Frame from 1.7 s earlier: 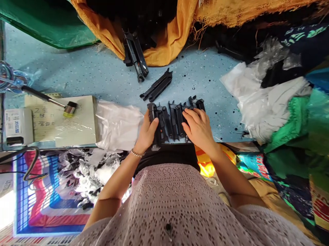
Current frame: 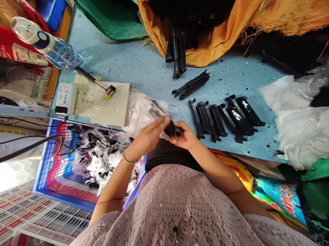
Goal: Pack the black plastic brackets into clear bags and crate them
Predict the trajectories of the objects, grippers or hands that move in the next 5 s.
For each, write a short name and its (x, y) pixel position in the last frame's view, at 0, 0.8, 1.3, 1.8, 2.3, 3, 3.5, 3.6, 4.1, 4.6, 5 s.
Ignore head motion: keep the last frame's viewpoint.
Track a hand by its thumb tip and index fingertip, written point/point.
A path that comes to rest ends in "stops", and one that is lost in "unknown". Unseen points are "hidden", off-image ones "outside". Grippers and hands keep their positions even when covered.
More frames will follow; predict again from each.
pair of black plastic brackets: (200, 118) (200, 118) (196, 118) (172, 112) (189, 133) (132, 165) hidden hidden hidden hidden hidden
pair of black plastic brackets: (216, 122) (216, 122) (216, 122) (216, 122) (216, 122) (216, 122) (209, 120) (200, 121) (183, 115) (180, 113) (167, 110)
small clear plastic bag: hidden (168, 122) (167, 119) (156, 116) (165, 113) (135, 151) hidden hidden hidden hidden hidden
right hand: (171, 123)/(165, 131) (176, 128)/(171, 122) (200, 127)/(204, 118) (179, 123)/(174, 122) (194, 139)/(186, 136) (191, 136)/(185, 130) (211, 126)/(210, 120) (202, 127)/(199, 120) (185, 122)/(180, 120) (179, 120)/(174, 120) (169, 117)/(168, 119)

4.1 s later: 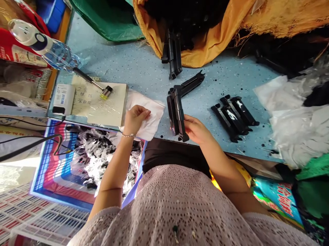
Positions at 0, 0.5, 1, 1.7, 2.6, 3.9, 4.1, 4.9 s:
pair of black plastic brackets: (177, 114) (174, 112) (162, 109) (161, 117) hidden hidden hidden hidden
pair of black plastic brackets: (228, 122) (228, 122) (228, 122) (228, 122) (218, 121) (165, 130) (162, 121) hidden
pair of black plastic brackets: (243, 113) (243, 113) (243, 113) (243, 113) (243, 113) (243, 113) (243, 113) (226, 109)
small clear plastic bag: (151, 116) (150, 115) (145, 116) (159, 115) hidden hidden hidden hidden
left hand: (151, 113)/(148, 113) (146, 114)/(145, 117) (139, 116)/(135, 113) (159, 141)/(172, 129) (128, 157)/(126, 160) (149, 127)/(158, 115) (164, 147)/(174, 134) unknown
right hand: (180, 121)/(176, 119) (174, 119)/(169, 119) (164, 116)/(164, 118) (162, 127)/(161, 126) (222, 130)/(221, 125) (167, 136)/(164, 140) (164, 133)/(162, 134) (228, 121)/(224, 117)

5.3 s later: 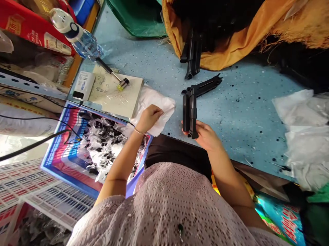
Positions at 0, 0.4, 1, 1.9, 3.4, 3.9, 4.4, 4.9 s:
pair of black plastic brackets: (190, 113) (174, 104) (171, 114) hidden hidden hidden hidden hidden
pair of black plastic brackets: (206, 86) (206, 86) (206, 86) (206, 86) (194, 109) (211, 119) (224, 106) (244, 138)
pair of black plastic brackets: (194, 57) (194, 57) (194, 57) (194, 57) (194, 57) (194, 57) (194, 57) (192, 107)
small clear plastic bag: (162, 111) (156, 113) (174, 107) hidden hidden hidden hidden hidden
left hand: (164, 113)/(162, 115) (151, 113)/(154, 113) (168, 139)/(181, 126) (113, 135)/(111, 138) (189, 113)/(188, 103) (209, 103)/(212, 109) (223, 119)/(214, 100) (202, 90)/(197, 87)
right hand: (191, 124)/(187, 123) (175, 115)/(173, 115) (169, 128)/(171, 130) (161, 126)/(149, 124) (196, 115)/(193, 108) (216, 108)/(214, 110) (207, 64)/(208, 70) (208, 97)/(206, 98)

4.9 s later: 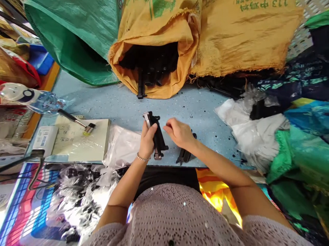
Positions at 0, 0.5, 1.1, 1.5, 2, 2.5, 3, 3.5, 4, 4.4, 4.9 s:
pair of black plastic brackets: (155, 135) (160, 133) (192, 134) stops
pair of black plastic brackets: (141, 83) (141, 83) (140, 81) (156, 135) (161, 132) (181, 132) stops
pair of black plastic brackets: hidden hidden hidden hidden hidden (153, 75) (156, 128) (158, 131) (170, 130) stops
pair of black plastic brackets: hidden hidden hidden hidden hidden hidden hidden hidden hidden (139, 119) (159, 134)
left hand: (154, 123)/(153, 119) (159, 122)/(160, 124) (166, 129)/(162, 124) (159, 131)/(160, 124) (160, 127)/(161, 130) (168, 138)/(161, 130) (163, 127)/(160, 121) (158, 126)/(159, 129) (165, 142)/(158, 134) (139, 121)/(146, 121) (161, 132)/(164, 135)
right hand: (162, 127)/(163, 126) (167, 146)/(171, 149) (140, 99)/(139, 95) (162, 130)/(162, 125) (164, 149)/(167, 149) (156, 80)/(157, 79) (163, 129)/(162, 123) (163, 144)/(168, 147) (147, 81)/(141, 78) (147, 133)/(143, 134) (166, 118)/(169, 124)

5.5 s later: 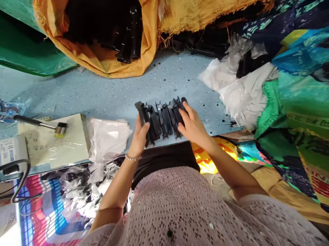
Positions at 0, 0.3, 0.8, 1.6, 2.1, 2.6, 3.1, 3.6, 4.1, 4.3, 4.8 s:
pair of black plastic brackets: (184, 115) (187, 105) stops
pair of black plastic brackets: (155, 123) (155, 123) (155, 123) (155, 123) (155, 123) (155, 123) (155, 123) (155, 123) (150, 115) (150, 116) (123, 130)
pair of black plastic brackets: (145, 124) (142, 121) (138, 118) (124, 118) (129, 119) (145, 104) (147, 129) (98, 205) hidden hidden hidden
small clear plastic bag: hidden hidden (113, 134) (116, 134) (123, 131) (132, 124) (136, 120) (99, 192) hidden hidden hidden
left hand: (146, 122)/(145, 114) (145, 120)/(144, 112) (121, 142)/(118, 142) (113, 135)/(116, 140) (129, 138)/(127, 135) (119, 132)/(126, 122) (132, 133)/(127, 115) (97, 212)/(105, 204) (105, 195)/(106, 196) (119, 163)/(123, 159) (110, 141)/(102, 143)
right hand: (181, 123)/(177, 109) (162, 132)/(160, 114) (144, 137)/(143, 129) (134, 131)/(130, 131) (140, 133)/(134, 132) (151, 121)/(146, 118) (157, 129)/(149, 142) (151, 131)/(149, 121) (158, 120)/(159, 115) (158, 120)/(158, 113) (127, 140)/(126, 140)

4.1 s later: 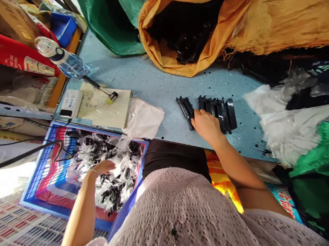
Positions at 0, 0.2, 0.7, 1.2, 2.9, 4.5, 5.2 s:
pair of black plastic brackets: (206, 107) (206, 107) (206, 107) (206, 107) (192, 115) (172, 132) hidden
pair of black plastic brackets: (187, 112) (186, 112) (167, 114) (158, 133) hidden hidden hidden
left hand: (125, 164)/(125, 166) (149, 142)/(152, 140) (149, 119)/(141, 119) (137, 124)/(144, 109) (143, 157)/(144, 159) (154, 127)/(161, 110) (111, 160)/(104, 167)
right hand: (194, 119)/(195, 115) (194, 119)/(195, 113) (169, 123)/(165, 124) (167, 138)/(163, 141) (199, 123)/(199, 114) (179, 137)/(172, 140) (218, 119)/(220, 113)

